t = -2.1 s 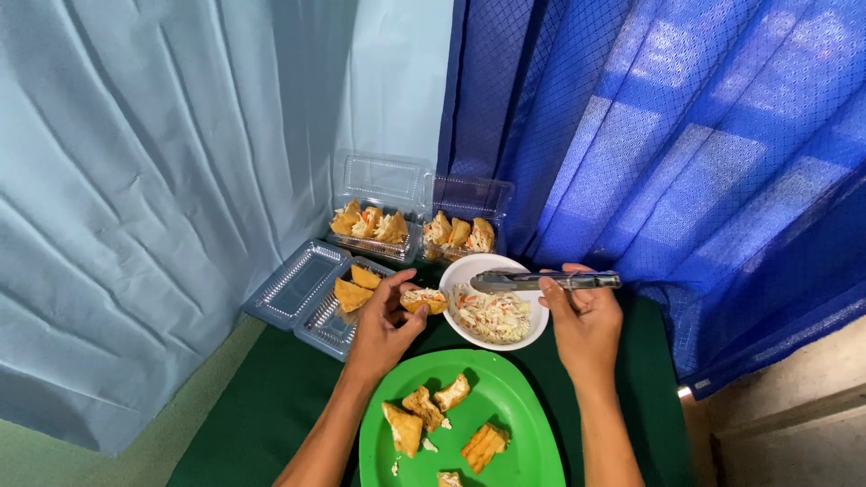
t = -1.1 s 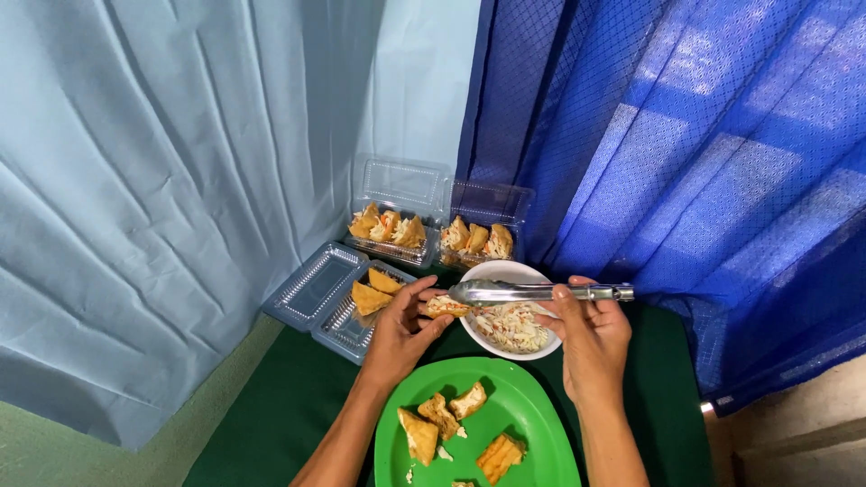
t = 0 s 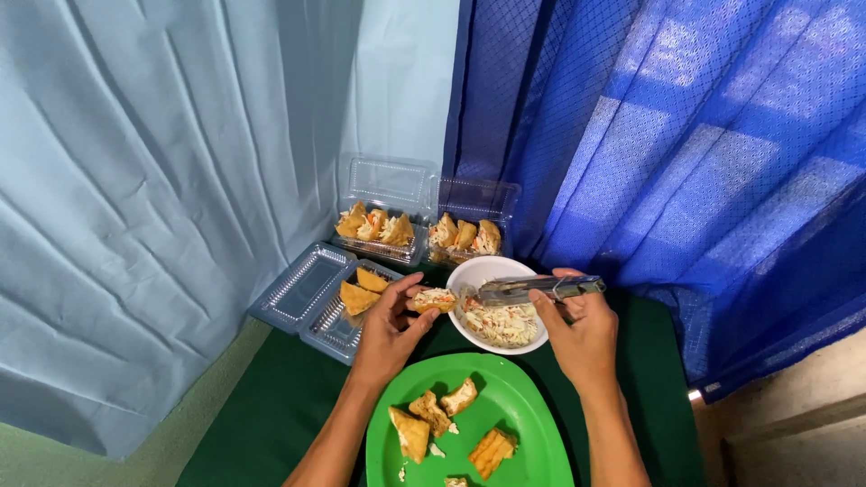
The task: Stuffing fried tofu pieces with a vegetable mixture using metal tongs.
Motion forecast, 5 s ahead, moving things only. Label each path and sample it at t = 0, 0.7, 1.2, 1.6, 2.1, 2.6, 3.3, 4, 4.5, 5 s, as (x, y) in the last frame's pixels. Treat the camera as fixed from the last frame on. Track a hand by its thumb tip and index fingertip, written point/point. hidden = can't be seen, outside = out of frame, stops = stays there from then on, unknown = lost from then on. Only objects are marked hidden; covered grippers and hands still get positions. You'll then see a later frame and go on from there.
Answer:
metal tongs: (539, 288) (553, 283) (531, 286) (521, 289) (525, 285) (532, 283) (539, 288) (542, 288) (538, 284) (529, 285)
right hand: (535, 297)/(554, 274) (565, 285)/(582, 271) (543, 290)/(562, 272) (539, 288)/(549, 276) (546, 285)/(556, 275) (557, 281)/(566, 274) (536, 287)/(561, 277) (538, 288)/(563, 275) (559, 281)/(575, 271) (549, 284)/(564, 272)

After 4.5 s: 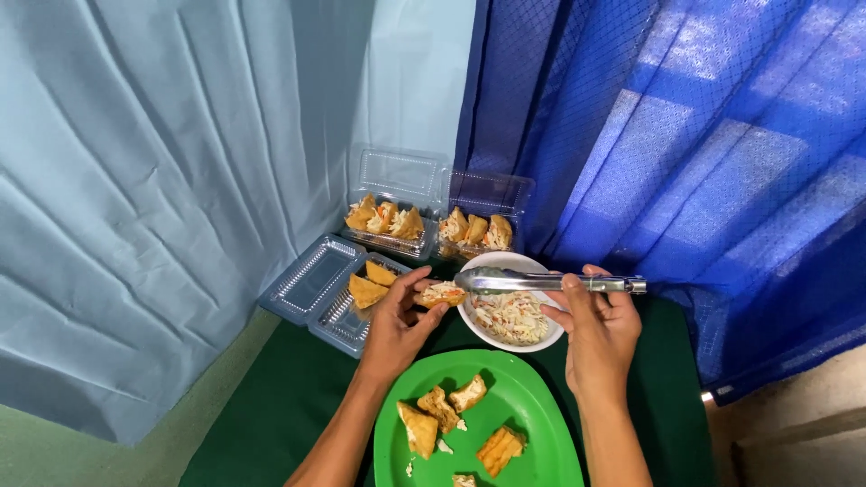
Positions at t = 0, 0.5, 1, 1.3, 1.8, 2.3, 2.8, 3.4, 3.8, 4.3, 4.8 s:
metal tongs: (548, 281) (538, 282) (531, 286) (539, 288) (548, 278) (539, 282) (532, 287) stops
right hand: (569, 279)/(585, 269) (559, 282)/(575, 270) (546, 295)/(563, 267) (550, 302)/(571, 270) (572, 280)/(583, 268) (562, 282)/(573, 270) (559, 277)/(564, 278) (551, 277)/(563, 281) (551, 278)/(561, 277) (558, 279)/(570, 272) (556, 281)/(567, 271)

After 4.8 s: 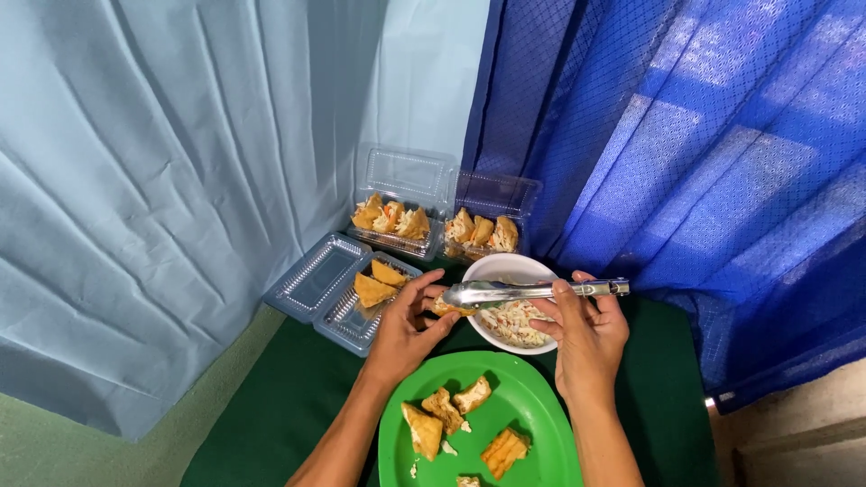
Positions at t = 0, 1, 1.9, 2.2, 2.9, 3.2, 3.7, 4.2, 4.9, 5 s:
metal tongs: (534, 291) (554, 283) (526, 297) (524, 298) (529, 294) (545, 292) (531, 296) (524, 297) (558, 285) (558, 284)
left hand: (455, 318)/(444, 272) (451, 313)/(459, 293) (457, 320)/(450, 281) (456, 321)/(452, 284) (460, 324)/(455, 283) (454, 321)/(448, 278) (460, 326)/(450, 279) (459, 326)/(449, 279) stops
right hand: (561, 285)/(572, 275) (581, 280)/(594, 277) (552, 286)/(558, 288) (550, 286)/(555, 290) (557, 283)/(560, 289) (573, 282)/(577, 291) (557, 285)/(564, 285) (550, 286)/(559, 286) (564, 284)/(593, 280) (568, 285)/(593, 277)

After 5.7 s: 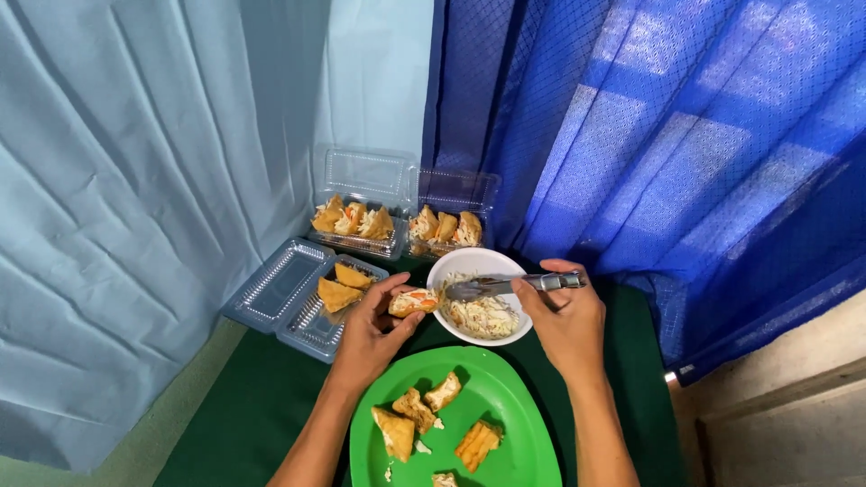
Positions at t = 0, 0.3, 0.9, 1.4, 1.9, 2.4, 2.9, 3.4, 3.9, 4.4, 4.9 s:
metal tongs: (514, 284) (558, 278) (539, 280) (518, 289) (523, 304) (516, 282) (515, 306) (525, 286) (527, 288) (530, 277) (510, 298)
right hand: (515, 284)/(540, 266) (558, 271)/(589, 257) (537, 278)/(558, 267) (513, 294)/(524, 285) (522, 308)/(536, 293) (515, 294)/(531, 277) (517, 315)/(524, 292) (532, 290)/(548, 273) (530, 293)/(546, 276) (553, 277)/(574, 264) (535, 276)/(541, 275)

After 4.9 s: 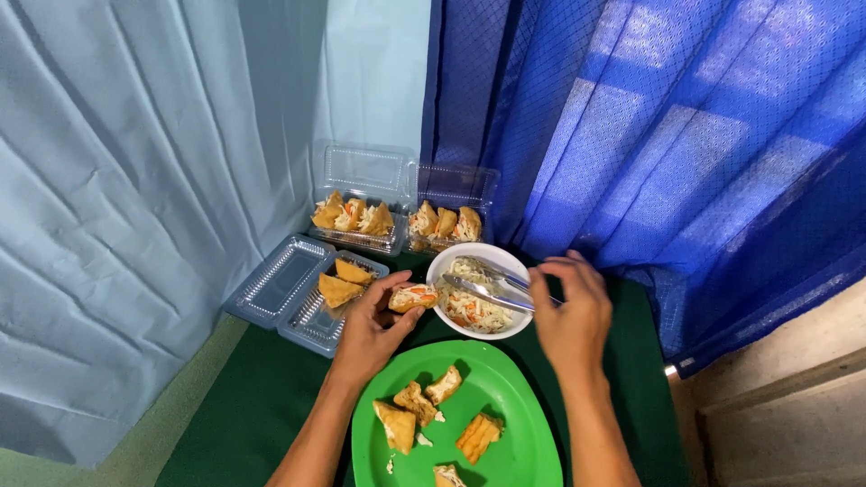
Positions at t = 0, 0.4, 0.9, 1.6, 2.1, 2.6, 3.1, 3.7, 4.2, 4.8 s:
stuffed fried tofu piece: (413, 296) (387, 314) (300, 375) (245, 358) (267, 332) (276, 331) (287, 326) (299, 332) stops
left hand: (422, 313)/(409, 274) (411, 318)/(401, 276) (371, 341)/(358, 288) (322, 325)/(328, 307) (319, 318)/(323, 306) (323, 313)/(317, 312) (326, 305)/(319, 307) (320, 297)/(320, 291) (351, 310)/(340, 308) (265, 302)/(262, 293)
right hand: (535, 272)/(541, 271) (457, 303)/(450, 289) (392, 338)/(383, 318) (349, 324)/(346, 316) (344, 317)/(346, 309) (342, 316)/(346, 310) (347, 311)/(353, 308) (361, 299)/(362, 300) (403, 303)/(395, 303) (392, 295)/(393, 289)

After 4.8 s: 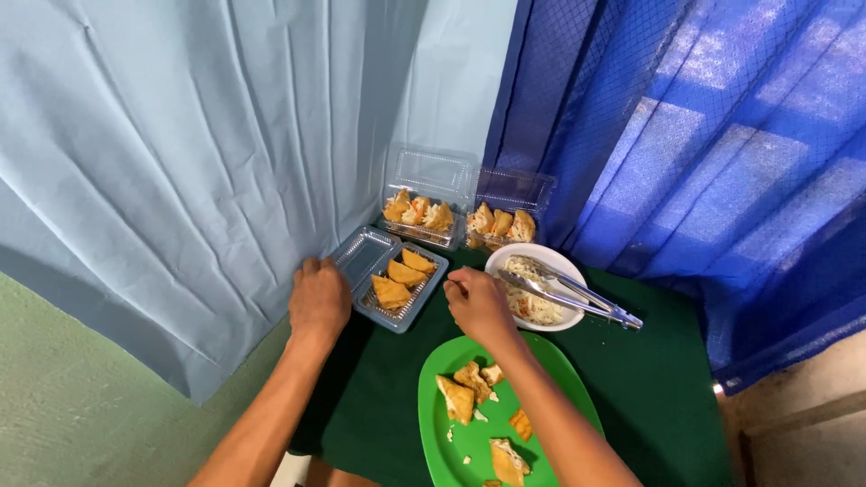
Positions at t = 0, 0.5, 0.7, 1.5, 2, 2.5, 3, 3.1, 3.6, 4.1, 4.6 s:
stuffed fried tofu piece: (390, 291) (390, 291) (390, 291) (390, 291) (390, 291) (390, 291) (392, 296) (392, 291) (389, 274) (420, 228) (445, 195)
clear plastic clamshell container: (377, 276) (377, 278) (378, 281) (380, 282) (378, 278) (381, 278) (386, 272) (385, 267) (395, 242) (435, 200) (459, 176)
left hand: (335, 281)/(331, 274) (342, 292)/(337, 272) (339, 289)/(335, 277) (333, 281)/(337, 276) (347, 251)/(345, 255) (348, 277)/(363, 272) (350, 249)/(367, 248) (348, 242)/(366, 242) (371, 211)/(376, 221) (378, 172)/(398, 196) (402, 183)/(426, 163)
right hand: (449, 283)/(449, 278) (445, 264)/(448, 262) (442, 268)/(449, 266) (446, 266)/(454, 258) (447, 268)/(458, 255) (454, 250)/(453, 253) (445, 257)/(443, 263) (445, 252)/(442, 261) (450, 249)/(427, 266) (488, 219)/(462, 232) (514, 200)/(489, 208)

